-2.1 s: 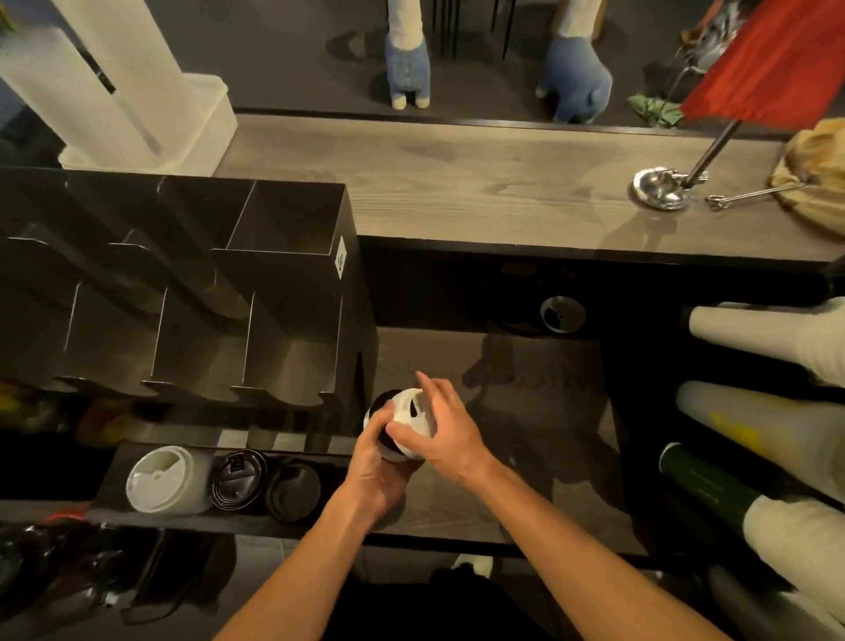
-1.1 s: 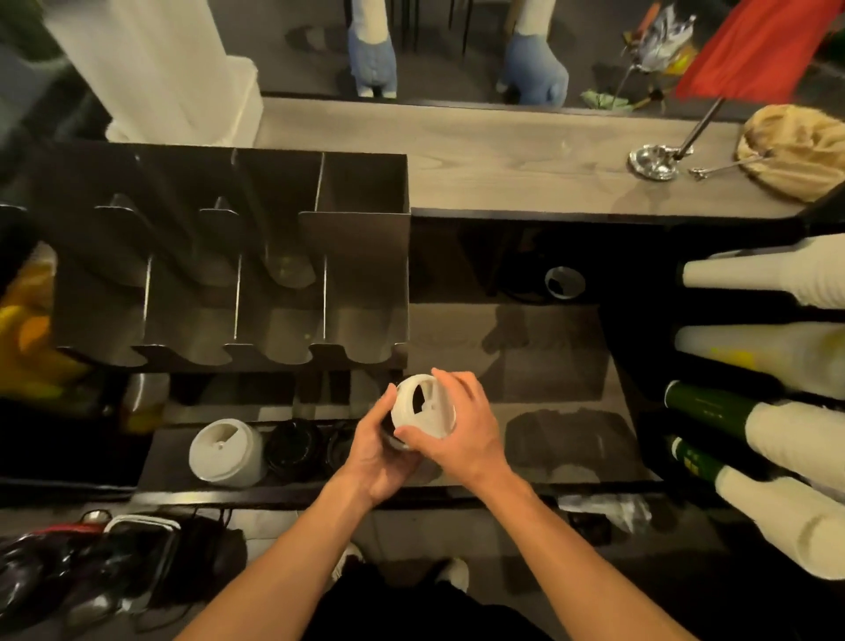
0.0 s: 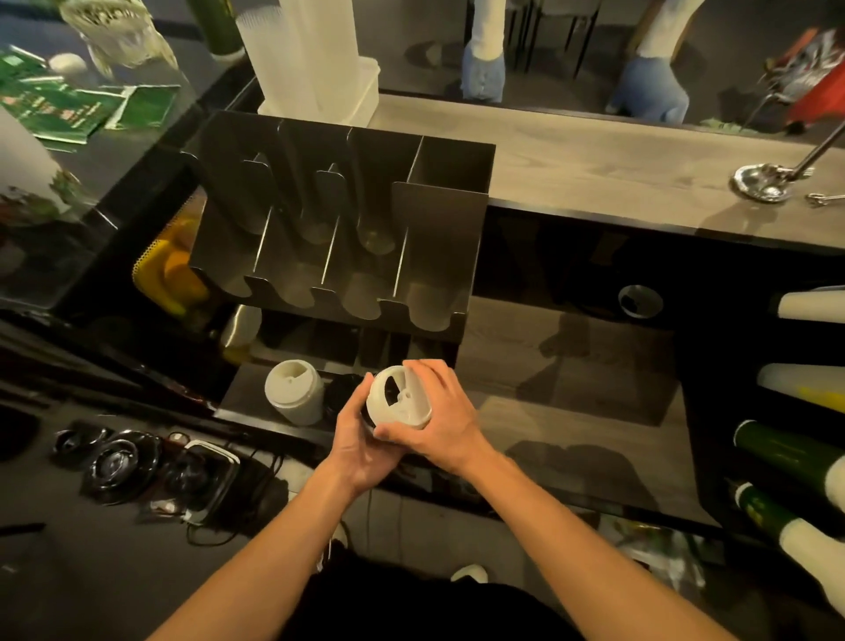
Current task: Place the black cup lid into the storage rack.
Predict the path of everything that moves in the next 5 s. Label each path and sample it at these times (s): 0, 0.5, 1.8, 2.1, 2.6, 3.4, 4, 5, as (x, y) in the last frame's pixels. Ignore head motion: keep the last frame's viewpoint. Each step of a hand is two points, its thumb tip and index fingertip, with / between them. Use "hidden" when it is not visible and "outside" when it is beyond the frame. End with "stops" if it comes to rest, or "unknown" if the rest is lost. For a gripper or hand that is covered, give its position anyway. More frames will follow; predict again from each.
white cup lid: (399, 399) (270, 356) (274, 376) stops
black cup lid: hidden (247, 370) (215, 358) (228, 357) (301, 358) (337, 396) (332, 397) (341, 390)
short stack of white cup lids: hidden (249, 387) (205, 383) (209, 377) (255, 390) (268, 392) stops
left hand: (378, 375)/(415, 388) (248, 335)/(286, 351) (212, 339)/(223, 342) (220, 336)/(248, 343) (264, 337)/(298, 352) (269, 337)/(301, 362) (264, 337)/(293, 355) (267, 331)/(300, 355)
right hand: (372, 425)/(401, 363) (255, 386)/(285, 323) (248, 396)/(301, 347) (230, 367)/(266, 324) (277, 362)/(331, 333) (326, 410)/(356, 371) (327, 421)/(346, 369) (327, 413)/(355, 363)

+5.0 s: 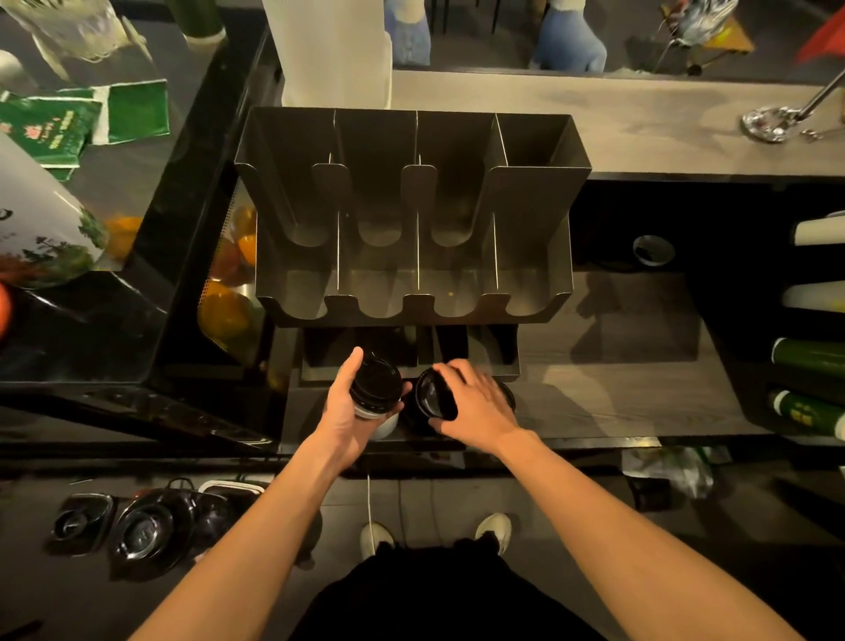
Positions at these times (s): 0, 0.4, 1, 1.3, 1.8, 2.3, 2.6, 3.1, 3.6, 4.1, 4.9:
black cup lid: (434, 394) (416, 397) (414, 400) (412, 402) (411, 403) (412, 404) (412, 399) hidden hidden hidden hidden
black cup lid: (376, 383) (364, 386) (364, 383) (362, 384) (364, 387) (365, 387) (367, 385) (399, 381) (484, 382) (426, 395) (417, 392)
black cup lid: hidden hidden hidden hidden hidden hidden hidden hidden (432, 404) (369, 408) (370, 396)
short stack of white cup lids: (371, 410) (357, 414) (355, 410) (352, 412) (354, 415) (355, 415) (357, 413) (388, 410) (426, 429) (364, 437) (354, 419)
left hand: (368, 350)/(380, 367) (354, 354)/(370, 370) (352, 353)/(373, 368) (349, 357)/(367, 370) (353, 359)/(370, 370) (354, 358)/(367, 369) (355, 357)/(373, 370) (392, 354)/(407, 359) (419, 376)/(441, 379) (349, 381)/(385, 389) (354, 372)/(379, 380)
right hand: (429, 420)/(438, 363) (406, 412)/(424, 361) (403, 420)/(423, 370) (405, 425)/(412, 371) (408, 426)/(412, 370) (404, 414)/(412, 372) (398, 411)/(417, 366) (434, 369)/(428, 353) (466, 392)/(489, 350) (414, 409)/(440, 363) (406, 392)/(431, 357)

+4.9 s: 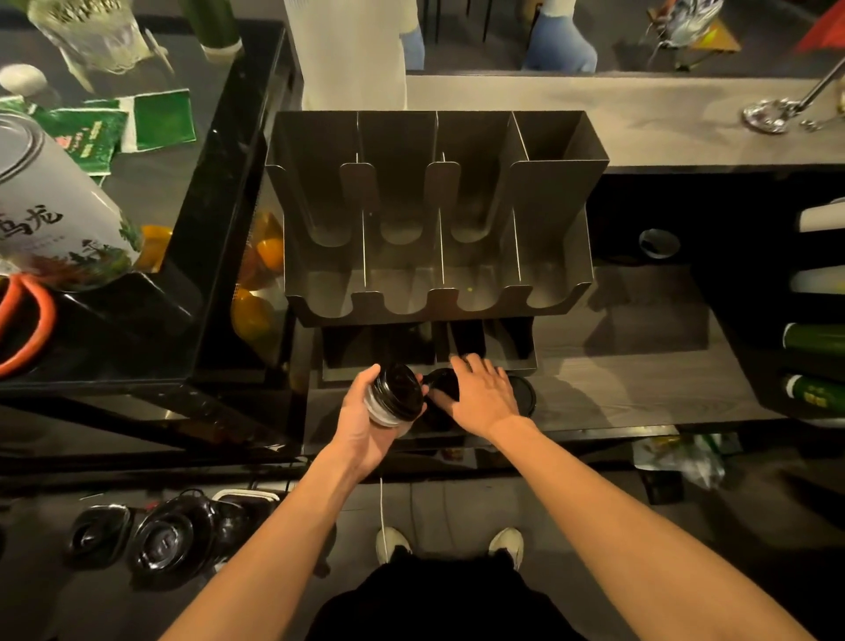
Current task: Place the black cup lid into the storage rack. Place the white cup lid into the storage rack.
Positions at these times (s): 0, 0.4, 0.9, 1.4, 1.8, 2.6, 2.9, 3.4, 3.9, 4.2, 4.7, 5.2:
black cup lid: (397, 391) (439, 362) (438, 391) (435, 395) (440, 387) hidden hidden hidden hidden (475, 396) (475, 396) hidden
short stack of white cup lids: (384, 414) (405, 390) (392, 384) (381, 387) (379, 387) (394, 390) (389, 393) (390, 391) (406, 391) (406, 391) (406, 391) hidden
left hand: (382, 367)/(404, 375) (401, 357)/(421, 362) (384, 353)/(403, 362) (372, 360)/(392, 366) (373, 358)/(392, 373) (373, 375)/(365, 365) (367, 389)/(363, 379) (370, 388)/(368, 383) (428, 358)/(424, 348) (528, 352)/(525, 342) (683, 336)/(679, 326) (675, 267)/(668, 255)
right hand: (430, 387)/(452, 352) (422, 377)/(445, 337) (431, 408)/(446, 365) (428, 413)/(444, 368) (425, 408)/(447, 359) (408, 372)/(412, 365) (402, 377)/(411, 372) (403, 373)/(414, 369) (447, 346)/(442, 346) (551, 345)/(546, 342) (722, 321)/(717, 317) (693, 261)/(692, 256)

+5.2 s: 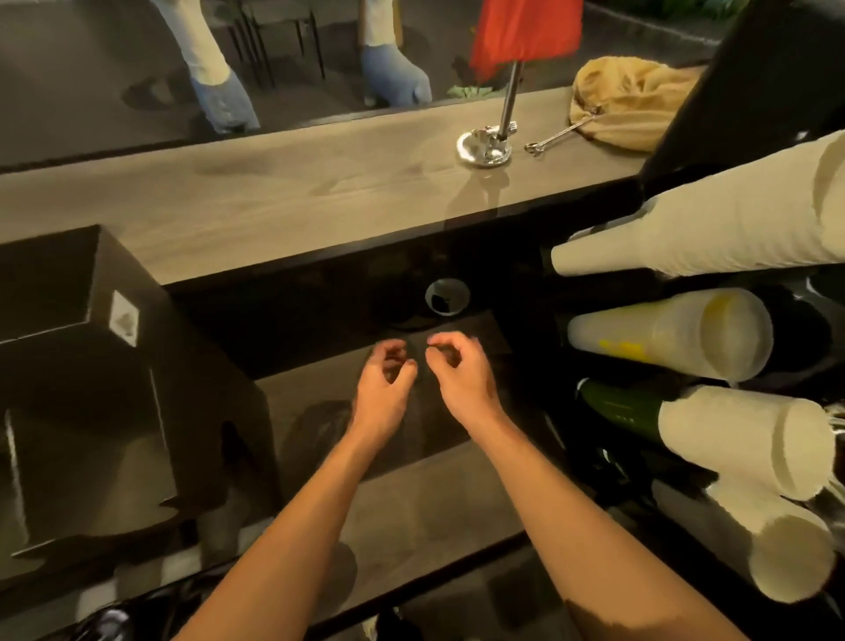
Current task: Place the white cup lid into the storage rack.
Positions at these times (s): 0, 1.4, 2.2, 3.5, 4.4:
white cup lid: (446, 296) hidden (446, 348) (436, 374) (413, 411)
black cup lid: hidden hidden (407, 339) (389, 372) (350, 396)
left hand: (414, 360)/(406, 343) (436, 312)/(418, 288) (415, 333)/(399, 317) (395, 372)/(360, 347) (361, 401)/(325, 397)
right hand: (430, 349)/(428, 341) (441, 303)/(450, 290) (436, 324)/(436, 315) (423, 338)/(430, 335) (406, 372)/(404, 360)

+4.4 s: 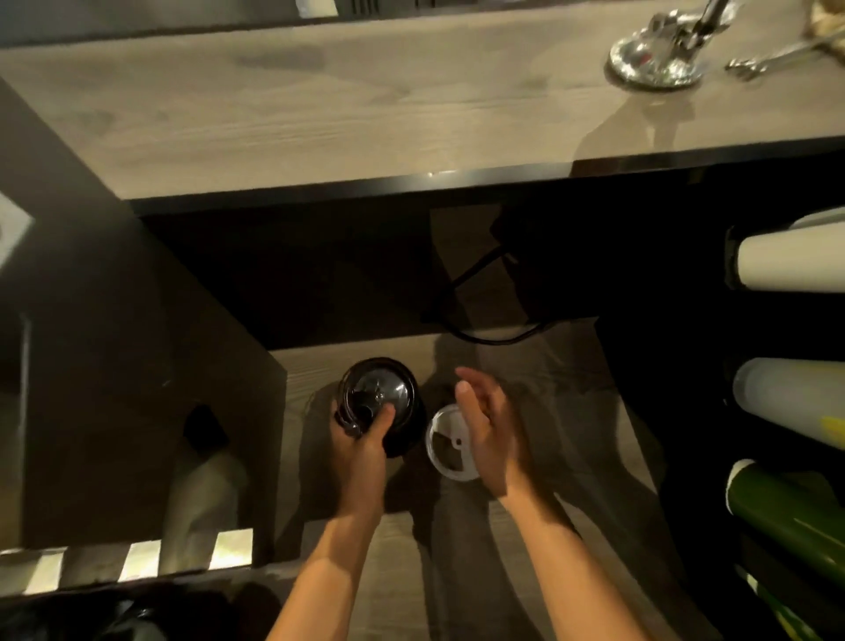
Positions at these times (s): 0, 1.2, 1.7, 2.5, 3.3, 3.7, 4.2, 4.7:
white cup lid: (456, 441) (438, 480) (374, 541) outside outside outside outside outside
black cup lid: (378, 397) (356, 483) (291, 571) outside outside outside outside outside
black cup lid: (400, 436) (377, 531) (324, 639) outside outside outside outside outside
left hand: (389, 407)/(348, 390) (366, 502)/(365, 488) (289, 618)/(333, 560) outside outside outside outside outside
right hand: (456, 383)/(457, 366) (440, 454)/(450, 437) (386, 467)/(387, 460) outside/(26, 604) outside outside outside outside

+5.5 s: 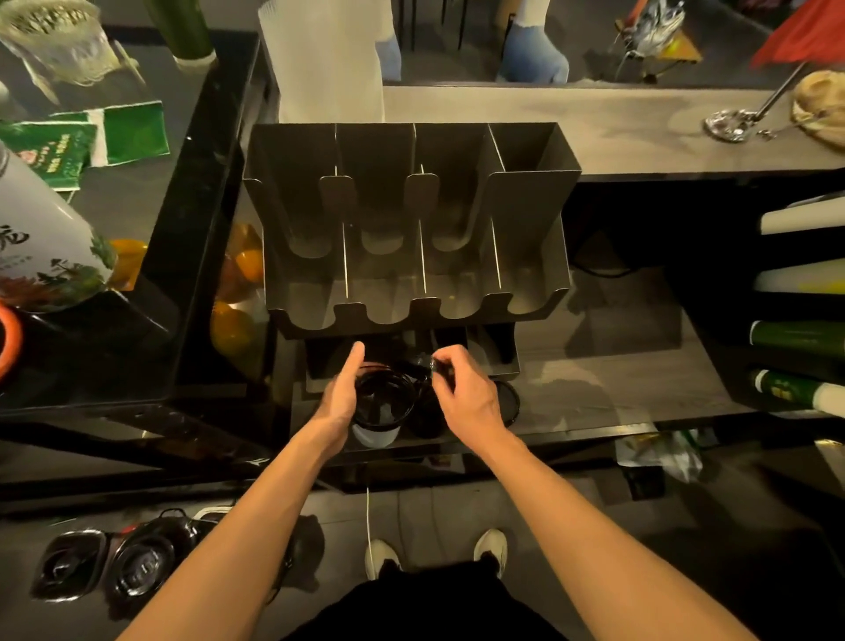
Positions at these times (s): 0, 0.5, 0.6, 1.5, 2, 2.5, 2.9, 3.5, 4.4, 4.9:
black cup lid: (420, 369) (449, 385) (449, 389) (431, 399) (425, 397) (431, 395) (433, 396) (434, 405) stops
black cup lid: (383, 399) (414, 407) (413, 411) (377, 403) (380, 402) (387, 392) (391, 387) (426, 369) (472, 381) (503, 388)
left hand: (365, 345)/(390, 369) (428, 374)/(428, 371) (426, 376)/(427, 374) (367, 383)/(366, 371) (371, 380)/(376, 369) (384, 391)/(381, 360) (388, 376)/(382, 358) (385, 347)/(405, 362) (443, 376)/(449, 377) (496, 392)/(487, 392)
right hand: (435, 372)/(436, 361) (449, 417)/(456, 381) (447, 419)/(451, 383) (431, 423)/(436, 380) (418, 415)/(427, 372) (414, 415)/(430, 369) (419, 417)/(437, 366) (425, 378)/(425, 373) (468, 409)/(476, 343) (500, 415)/(512, 351)

